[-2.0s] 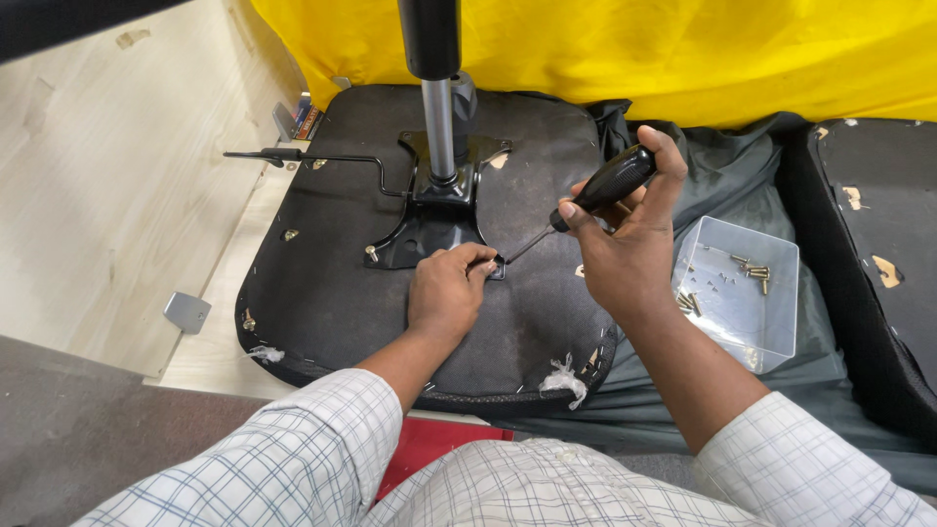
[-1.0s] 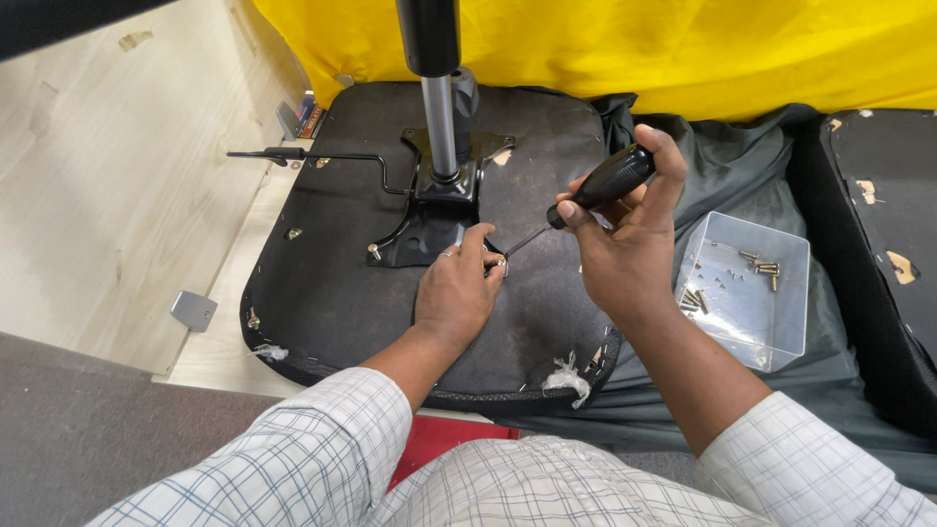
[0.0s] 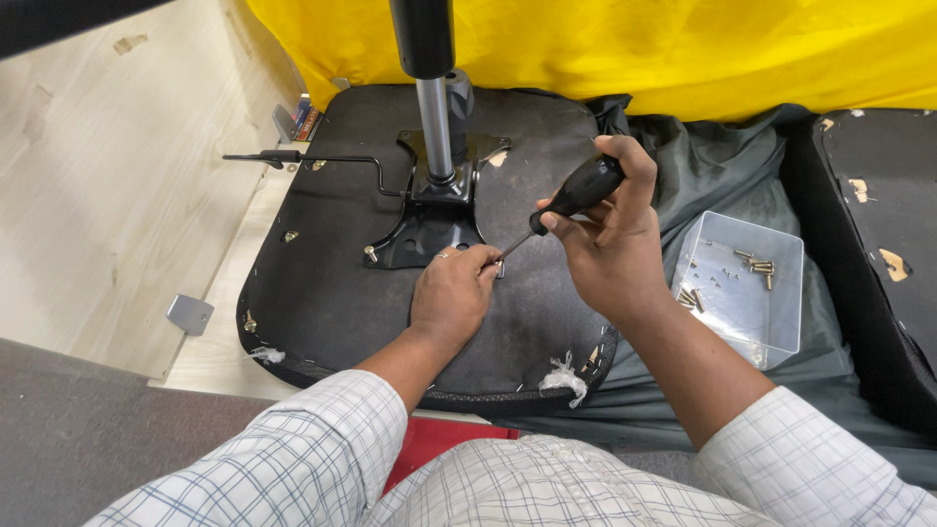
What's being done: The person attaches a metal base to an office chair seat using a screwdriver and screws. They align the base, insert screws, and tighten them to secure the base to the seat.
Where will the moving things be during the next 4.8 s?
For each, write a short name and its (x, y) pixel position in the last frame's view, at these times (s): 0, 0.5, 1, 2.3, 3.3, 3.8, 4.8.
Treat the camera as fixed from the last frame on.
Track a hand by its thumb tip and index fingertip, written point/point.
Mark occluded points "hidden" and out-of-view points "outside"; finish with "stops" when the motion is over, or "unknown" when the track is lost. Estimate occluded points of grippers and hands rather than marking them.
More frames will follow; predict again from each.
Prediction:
black-handled screwdriver: (565, 203) (568, 200) (572, 204) (552, 214) (557, 215) (549, 214) (532, 213)
left hand: (497, 267)/(494, 258) (480, 278)/(487, 246) (501, 272)/(498, 260) (505, 275)/(496, 260) (507, 276)/(501, 264) (501, 269)/(496, 263) (494, 268)/(493, 259)
right hand: (546, 217)/(601, 145) (583, 180)/(606, 133) (587, 190)/(613, 146) (554, 201)/(586, 161) (570, 210)/(598, 167) (567, 215)/(593, 165) (530, 193)/(558, 172)

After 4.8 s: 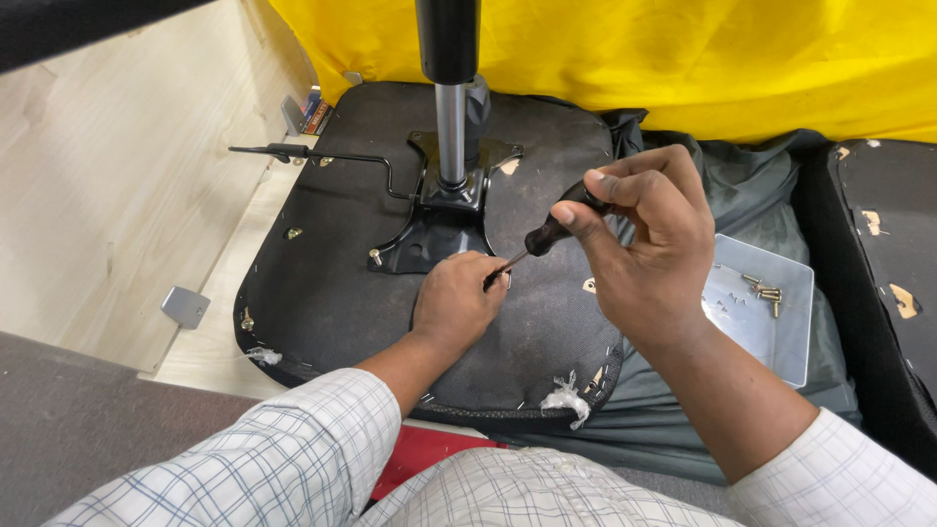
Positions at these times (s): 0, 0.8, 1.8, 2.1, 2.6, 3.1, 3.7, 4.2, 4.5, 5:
black-handled screwdriver: (558, 225) (564, 230) (576, 241) (576, 237) (574, 235) (576, 236) (586, 244) (577, 240) (582, 231) (581, 233)
right hand: (557, 205)/(588, 186) (585, 215)/(597, 184) (574, 235)/(617, 207) (604, 235)/(620, 203) (577, 230)/(611, 197) (577, 222)/(615, 198) (587, 234)/(629, 199) (581, 228)/(621, 195) (616, 215)/(639, 189) (612, 225)/(637, 194)

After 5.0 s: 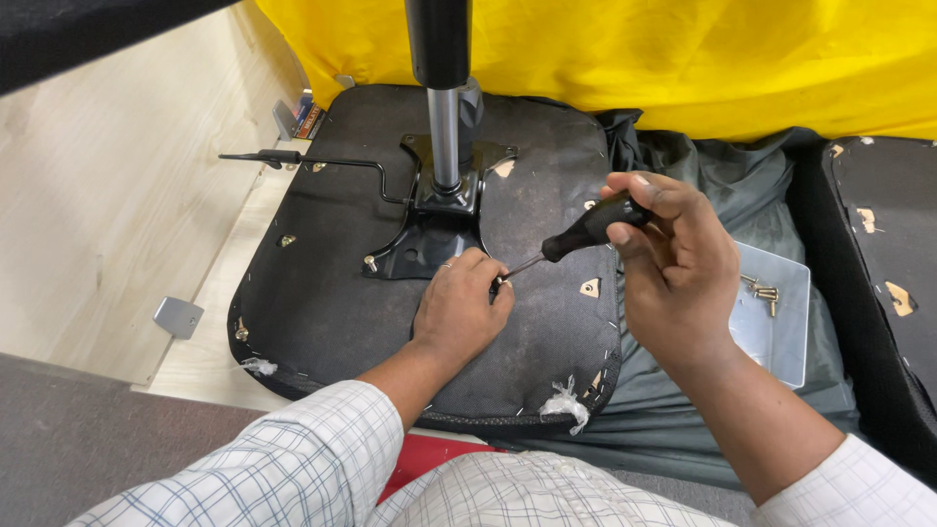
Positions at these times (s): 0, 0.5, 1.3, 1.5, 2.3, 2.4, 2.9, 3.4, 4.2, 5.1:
black-handled screwdriver: (577, 236) (586, 244) (593, 238) (596, 238) (583, 213) (581, 217) (585, 218) (576, 217) (585, 229) (574, 215)
left hand: (508, 286)/(501, 277) (508, 296)/(499, 274) (515, 296)/(506, 274) (518, 290)/(507, 269) (542, 243)/(560, 228) (539, 245)/(556, 229) (567, 248)/(572, 226) (574, 252)/(571, 207) (569, 266)/(566, 238) (553, 242)/(561, 230)
right hand: (608, 228)/(633, 196) (625, 237)/(652, 206) (612, 224)/(662, 195) (607, 218)/(665, 200) (622, 188)/(645, 152) (618, 197)/(638, 159) (602, 201)/(636, 166) (604, 197)/(625, 184) (593, 228)/(638, 204) (607, 214)/(615, 176)

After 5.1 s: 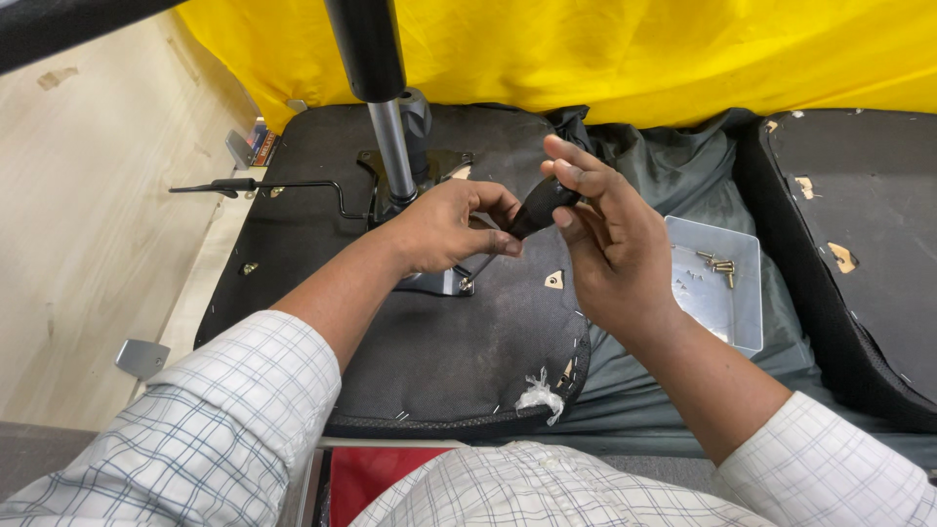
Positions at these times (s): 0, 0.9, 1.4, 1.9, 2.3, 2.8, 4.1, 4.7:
black-handled screwdriver: (529, 220) (524, 224) (530, 223) (534, 223) (541, 228) (554, 245) (549, 256) (545, 248)
left hand: (514, 247)/(521, 234) (504, 225)/(521, 220) (522, 253)/(526, 235) (520, 236)/(536, 219) (525, 272)/(525, 239) (459, 293)/(454, 272) (475, 296)/(468, 289) (476, 294)/(469, 287)
right hand: (556, 215)/(557, 179) (540, 199)/(564, 180) (549, 196)/(578, 181) (553, 199)/(583, 183) (545, 202)/(588, 179) (565, 266)/(568, 227) (573, 269)/(543, 248) (576, 263)/(548, 240)

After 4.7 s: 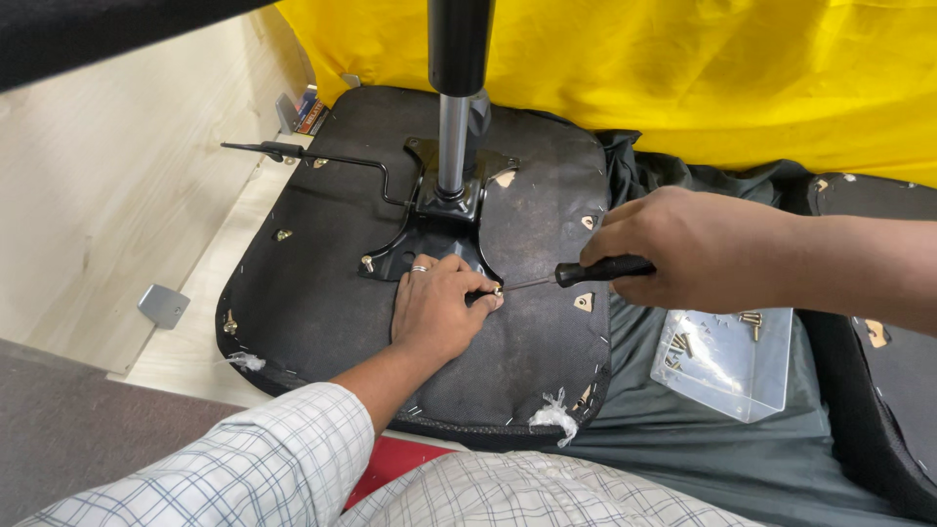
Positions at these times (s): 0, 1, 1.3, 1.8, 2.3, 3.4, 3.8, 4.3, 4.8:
left hand: (500, 303)/(493, 295) (499, 303)/(492, 293) (501, 303)/(494, 291) (501, 302)/(492, 293) (499, 303)/(492, 293) (496, 302)/(490, 293) (495, 301)/(488, 287) (492, 306)/(483, 279) (487, 306)/(485, 275)
right hand: (617, 294)/(590, 264) (589, 256)/(596, 259) (619, 272)/(583, 237) (616, 272)/(596, 241) (594, 253)/(602, 256) (599, 289)/(580, 258) (604, 278)/(597, 259) (586, 240)/(600, 253) (607, 277)/(577, 237)

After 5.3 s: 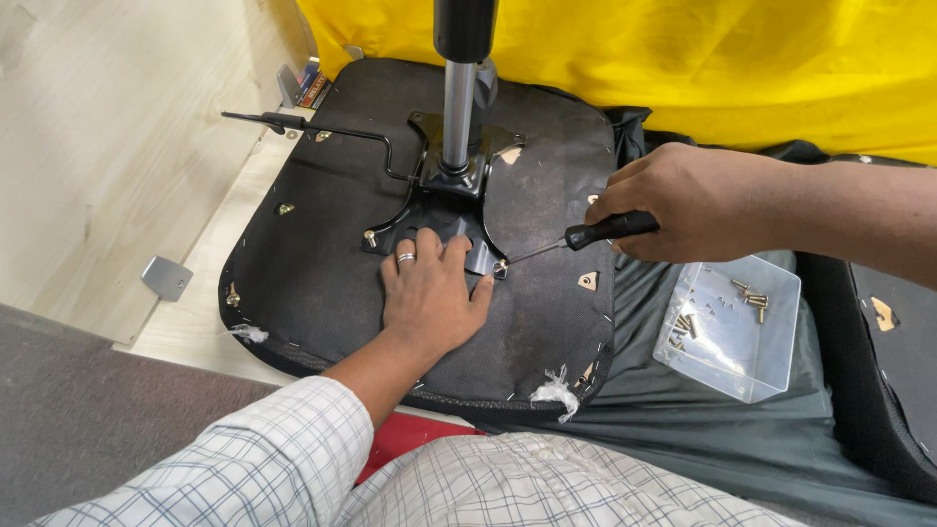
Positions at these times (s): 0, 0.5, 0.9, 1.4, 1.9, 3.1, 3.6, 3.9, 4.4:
left hand: (487, 286)/(461, 247) (494, 291)/(463, 253) (494, 293)/(463, 254) (502, 284)/(499, 271) (510, 279)/(500, 268) stops
right hand: (612, 255)/(584, 218) (609, 254)/(579, 214) (610, 245)/(593, 214) (604, 246)/(606, 242) (611, 249)/(587, 216) (612, 252)/(601, 231) (625, 257)/(609, 228) (610, 269)/(588, 239) (616, 269)/(592, 222)

